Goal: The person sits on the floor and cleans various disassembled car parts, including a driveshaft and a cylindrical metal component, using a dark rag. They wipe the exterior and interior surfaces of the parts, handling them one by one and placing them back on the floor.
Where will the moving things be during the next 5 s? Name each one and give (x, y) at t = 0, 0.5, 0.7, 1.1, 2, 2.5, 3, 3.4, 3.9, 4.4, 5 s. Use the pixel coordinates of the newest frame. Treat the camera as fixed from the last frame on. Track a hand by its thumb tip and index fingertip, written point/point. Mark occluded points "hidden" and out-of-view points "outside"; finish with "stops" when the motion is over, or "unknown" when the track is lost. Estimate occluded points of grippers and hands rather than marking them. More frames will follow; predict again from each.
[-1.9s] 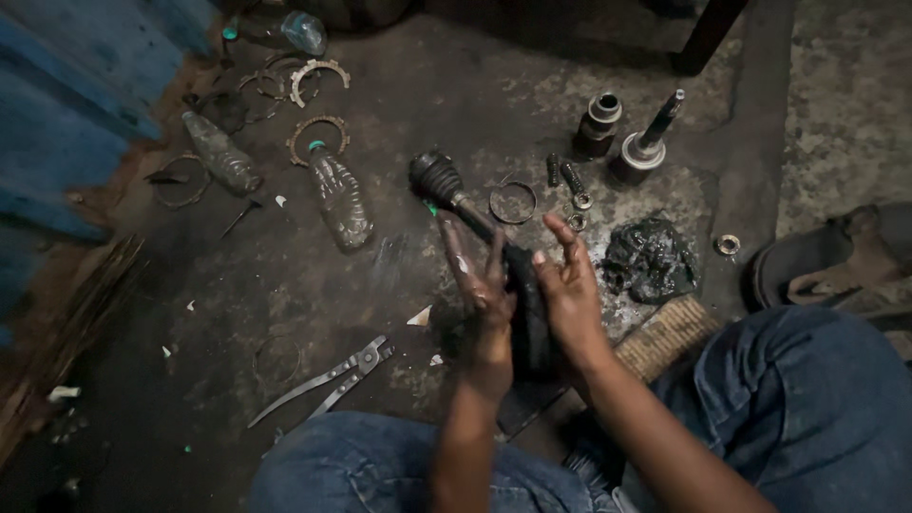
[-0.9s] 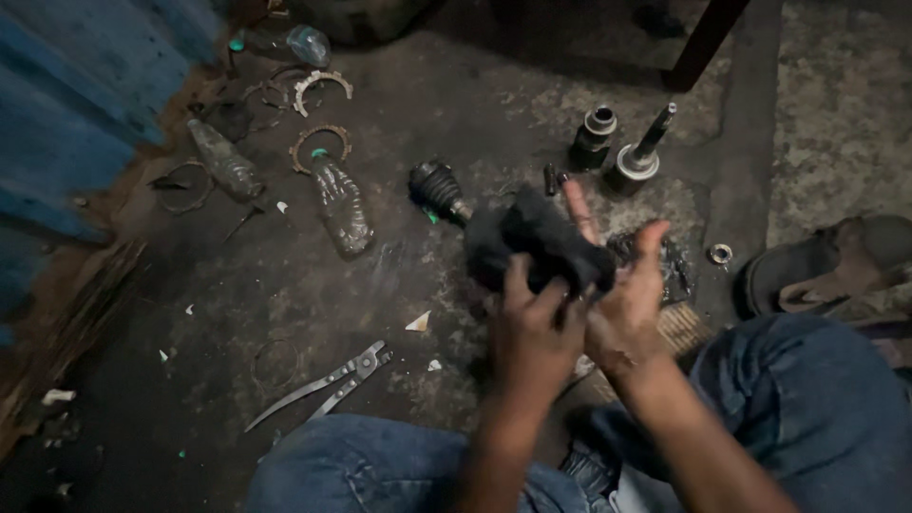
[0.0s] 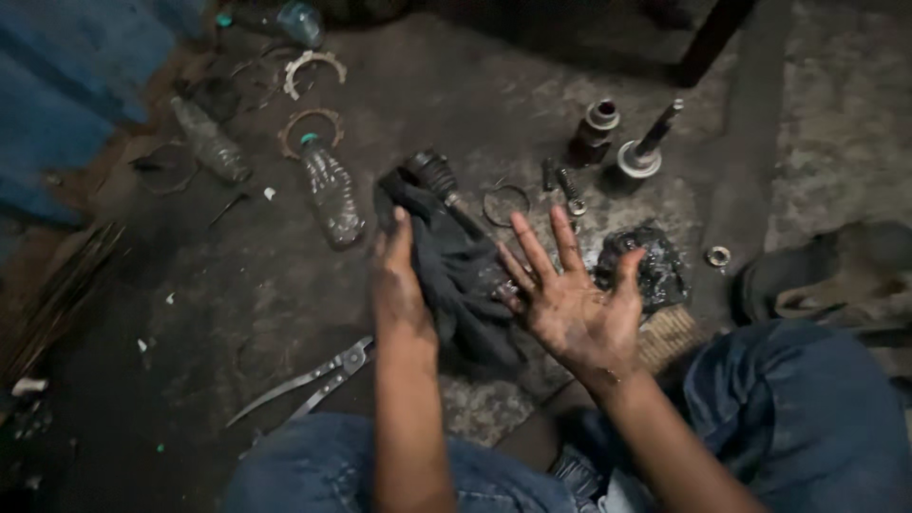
dark rag: (453, 278) (512, 294) (481, 305) (457, 258) (635, 254) (581, 277) (608, 282) (518, 233) (611, 287) (495, 310) (374, 347)
left hand: (399, 215)/(419, 202) (531, 251)/(517, 259) (473, 243)/(472, 255) (373, 209)/(428, 191) (388, 263)/(496, 205) (510, 285)/(510, 208) (597, 333)/(573, 230) (509, 235)/(493, 225) (634, 365)/(645, 295) (520, 359)/(509, 343) (473, 297)/(477, 260)
right hand: (648, 244)/(546, 204) (568, 266)/(498, 273) (567, 263)/(493, 267) (661, 239)/(560, 204) (706, 213)/(645, 195) (561, 249)/(560, 238) (680, 227)/(617, 256) (648, 263)/(519, 253) (693, 242)/(594, 200) outside (693, 255)/(666, 237)

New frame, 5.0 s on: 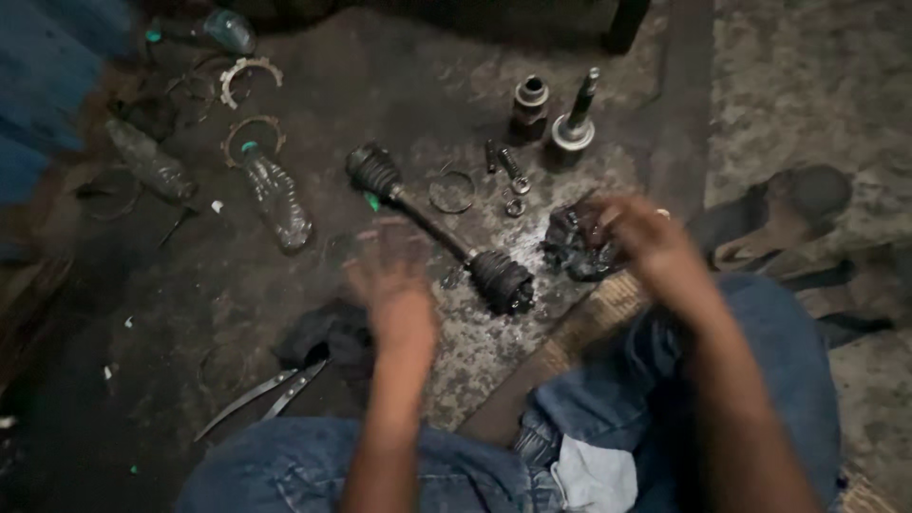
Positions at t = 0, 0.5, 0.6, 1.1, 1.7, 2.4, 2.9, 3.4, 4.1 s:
driveshaft with black rubber boots: (437, 229) (441, 223) (436, 207) (424, 192) (446, 178) (476, 193) (463, 171) (444, 187) (417, 235)
left hand: (424, 285)/(424, 249) (493, 281)/(512, 228) (496, 266)/(508, 214) (478, 262)/(500, 216) (508, 224)/(502, 176) (527, 216)/(513, 167) (520, 167)/(492, 126) (523, 178)/(492, 137) (486, 256)/(487, 210)
right hand: (620, 222)/(598, 207) (594, 285)/(569, 251) (588, 285)/(558, 247) (550, 247)/(500, 238) (544, 247)/(522, 185) (595, 277)/(601, 221) (621, 250)/(607, 224) (605, 264)/(586, 221) (615, 254)/(590, 214)

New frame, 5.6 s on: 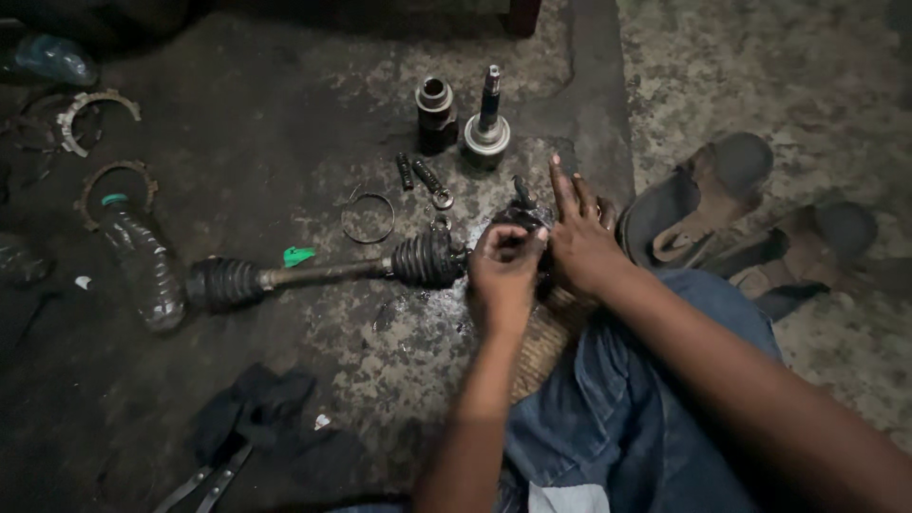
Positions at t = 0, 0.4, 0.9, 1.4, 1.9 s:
left hand: (543, 233)/(528, 236) (548, 222)/(536, 231) (527, 213)/(527, 236) (527, 252)/(498, 232) (529, 254)/(515, 248)
right hand: (549, 236)/(557, 232) (552, 248)/(539, 203) (570, 297)/(525, 220) (613, 216)/(592, 183) (610, 215)/(594, 180)

